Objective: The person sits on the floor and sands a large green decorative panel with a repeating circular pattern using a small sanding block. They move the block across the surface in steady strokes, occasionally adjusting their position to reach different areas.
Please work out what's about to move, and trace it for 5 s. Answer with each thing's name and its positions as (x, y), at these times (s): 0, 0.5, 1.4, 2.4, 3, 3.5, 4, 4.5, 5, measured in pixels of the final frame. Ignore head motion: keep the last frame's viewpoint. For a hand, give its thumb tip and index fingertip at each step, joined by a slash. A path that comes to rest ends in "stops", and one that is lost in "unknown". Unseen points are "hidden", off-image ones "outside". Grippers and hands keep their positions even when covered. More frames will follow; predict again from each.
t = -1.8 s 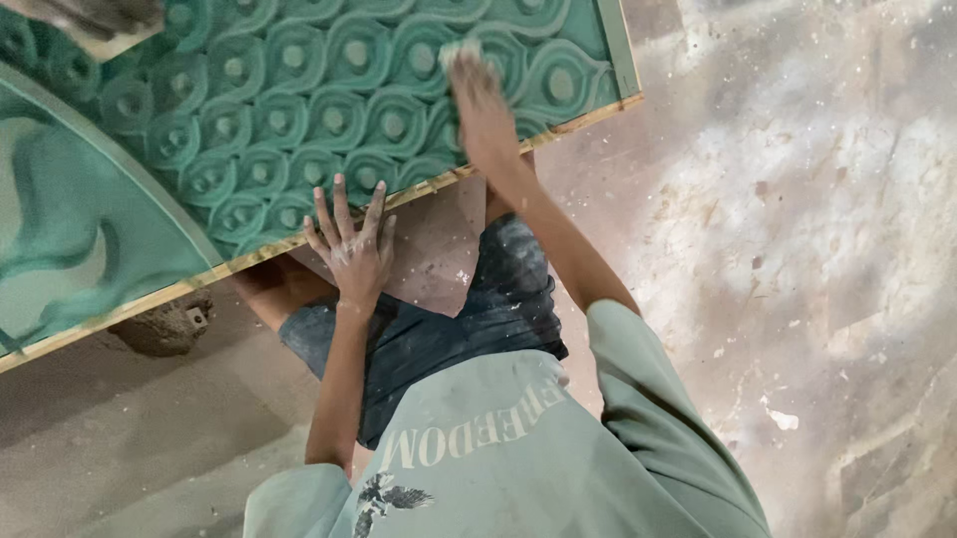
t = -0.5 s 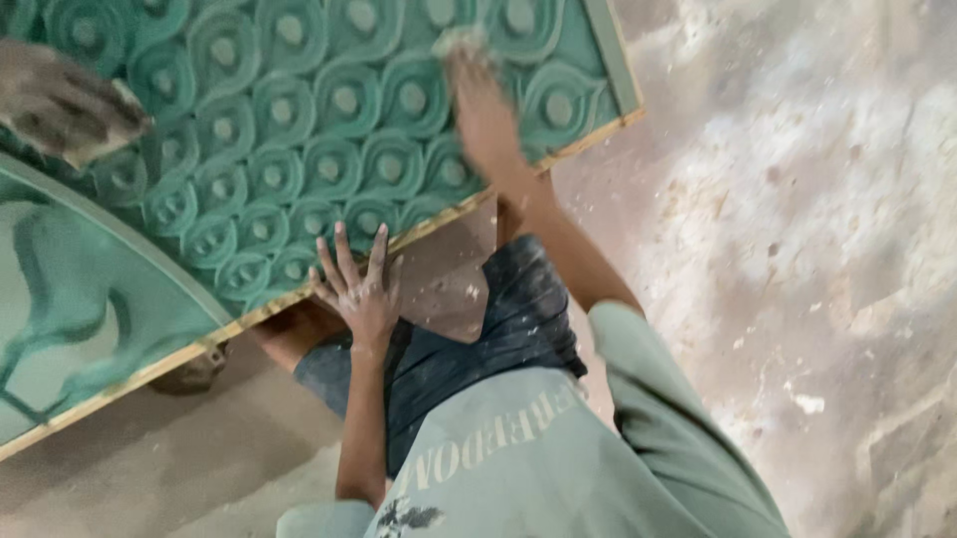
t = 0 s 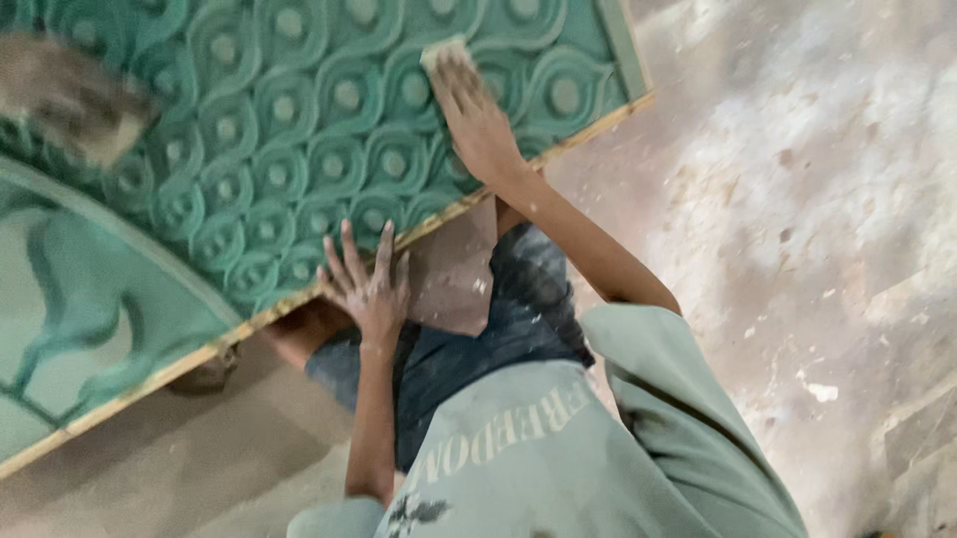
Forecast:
small pale sanding block: (444, 58) (460, 63) (507, 82) (490, 103) (449, 77) (486, 50) (445, 78) (465, 37) (476, 54)
left hand: (404, 249)/(386, 222) (393, 244)/(381, 218) (417, 236)/(382, 198) (407, 230)/(380, 193) (410, 228)/(386, 191) (418, 231)/(393, 191) stops
right hand: (469, 82)/(441, 42) (486, 102)/(465, 52) (510, 132)/(504, 76) (486, 118)/(496, 67) (458, 106)/(457, 51) (473, 95)/(474, 43) (441, 102)/(440, 48) (469, 106)/(469, 51) (490, 94)/(479, 48)

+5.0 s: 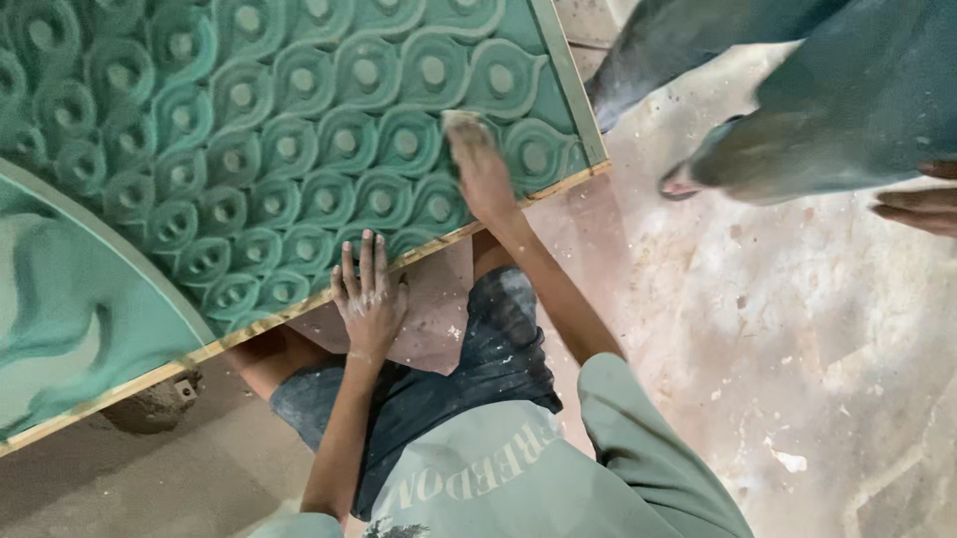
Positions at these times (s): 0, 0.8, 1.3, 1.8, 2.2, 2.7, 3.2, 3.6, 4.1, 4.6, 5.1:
small pale sanding block: (461, 124) (449, 122) (460, 127) (469, 132) (431, 145) (444, 232) (418, 248) (474, 311) (568, 206) (548, 156) (548, 162)
left hand: (399, 276)/(378, 238) (406, 276)/(381, 239) (410, 274)/(386, 237) (412, 276)/(389, 246) (408, 278)/(386, 239) (401, 280)/(378, 246) (417, 244)/(415, 233) (479, 304)/(480, 255) (537, 193)/(536, 145) (479, 252)/(480, 219) (482, 240)/(483, 215)
right hand: (471, 159)/(463, 120) (407, 129)/(374, 110) (500, 166)/(494, 130) (498, 169)/(483, 127) (467, 175)/(445, 147) (461, 254)/(447, 239) (441, 253)/(424, 223) (502, 304)/(489, 295) (584, 226)/(570, 195) (541, 186)/(557, 140) (554, 191)/(554, 147)

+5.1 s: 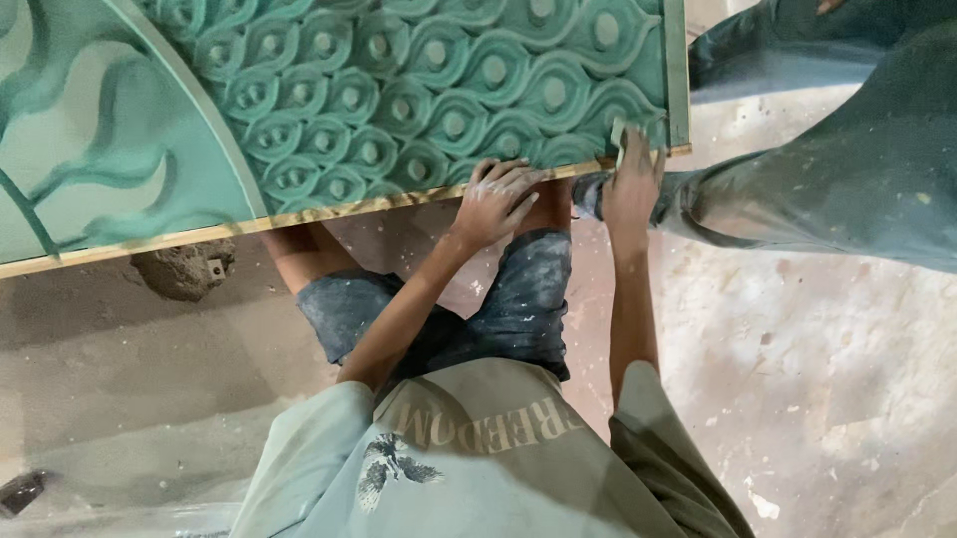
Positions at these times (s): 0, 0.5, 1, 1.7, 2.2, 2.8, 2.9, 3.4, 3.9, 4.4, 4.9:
small pale sanding block: (621, 138) (623, 124) (596, 120) (586, 121) (587, 99) (598, 86) (621, 77) (695, 198) (626, 170) (631, 119) (592, 144)
left hand: (534, 197)/(542, 172) (534, 200)/(546, 174) (534, 207)/(543, 187) (531, 209)/(537, 189) (523, 204)/(529, 190) (525, 201)/(535, 187) (522, 204)/(532, 189) (579, 191)/(592, 136) (388, 121)/(320, 81) (574, 203)/(590, 143) (397, 185)/(377, 146)
right hand: (618, 170)/(632, 123) (615, 152)/(628, 107) (601, 151)/(605, 113) (564, 151)/(587, 113) (567, 145)/(594, 108) (583, 119)/(604, 83) (617, 85)/(642, 50) (689, 210)/(707, 191) (632, 185)/(639, 157) (624, 152)/(633, 108) (590, 171)/(590, 132)

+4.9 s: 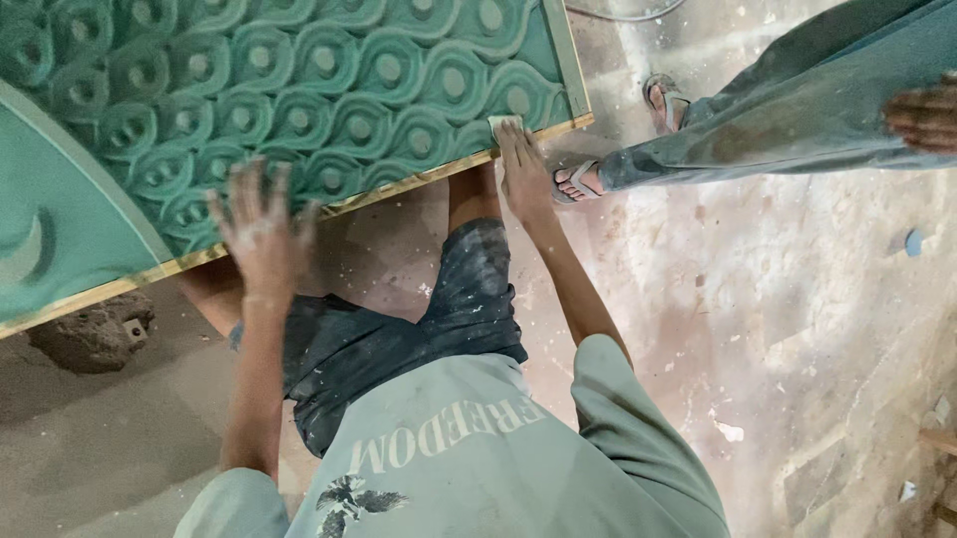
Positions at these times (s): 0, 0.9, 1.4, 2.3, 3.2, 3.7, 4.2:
small pale sanding block: (505, 129) (497, 117) (527, 115) (518, 114) (524, 106) (526, 107) (534, 97)
left hand: (317, 203)/(287, 166) (287, 199)/(256, 167) (292, 197)/(259, 168) (298, 196)/(266, 164) stops
right hand: (509, 155)/(500, 118) (522, 154)/(493, 125) (517, 129)/(520, 90) (497, 126)/(512, 95) (498, 120)/(513, 90) (503, 115)/(519, 83) (506, 121)/(523, 90)

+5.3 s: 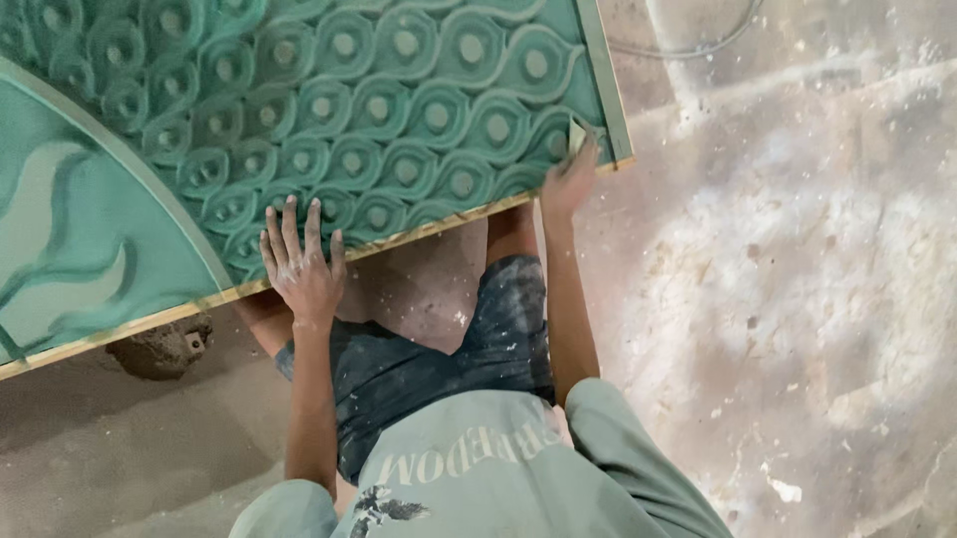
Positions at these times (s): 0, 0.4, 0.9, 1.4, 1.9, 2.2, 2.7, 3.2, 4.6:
small pale sanding block: (577, 139) (577, 145) (557, 168) (559, 151) (554, 139) (552, 145) (561, 139) (564, 156) (531, 177)
right hand: (564, 173)/(587, 140) (565, 180)/(588, 147) (553, 186)/(575, 149) (545, 182)/(556, 140) (531, 155)/(543, 115) (530, 153)/(530, 106) (538, 152)/(545, 105) (545, 183)/(545, 137) (539, 191)/(527, 161)

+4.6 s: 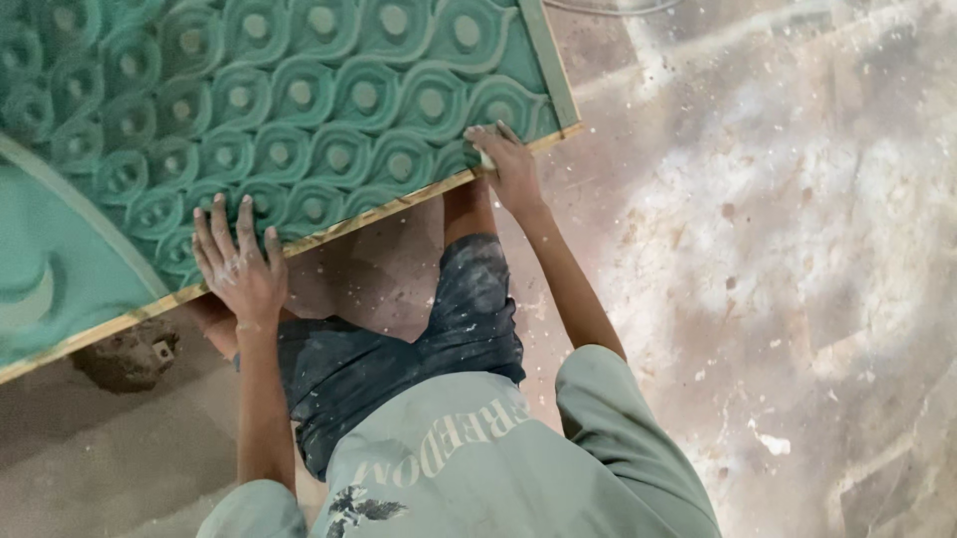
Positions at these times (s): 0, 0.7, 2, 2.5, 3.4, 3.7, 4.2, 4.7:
small pale sanding block: (484, 152) (516, 133) (528, 128) (523, 139) (511, 114) (531, 126) (471, 151) (475, 113)
left hand: (267, 224)/(247, 199) (266, 226)/(246, 202) (271, 227)/(247, 202) (267, 223)/(246, 199) (268, 228)/(246, 204) (274, 237)/(248, 209) (193, 224)/(160, 198) (195, 220)/(163, 196)
right hand: (496, 167)/(477, 135) (509, 140)/(518, 105) (547, 142)/(511, 102) (540, 152)/(518, 116) (527, 131)/(499, 92) (544, 137)/(507, 102) (479, 160)/(475, 112) (476, 139)/(479, 86)

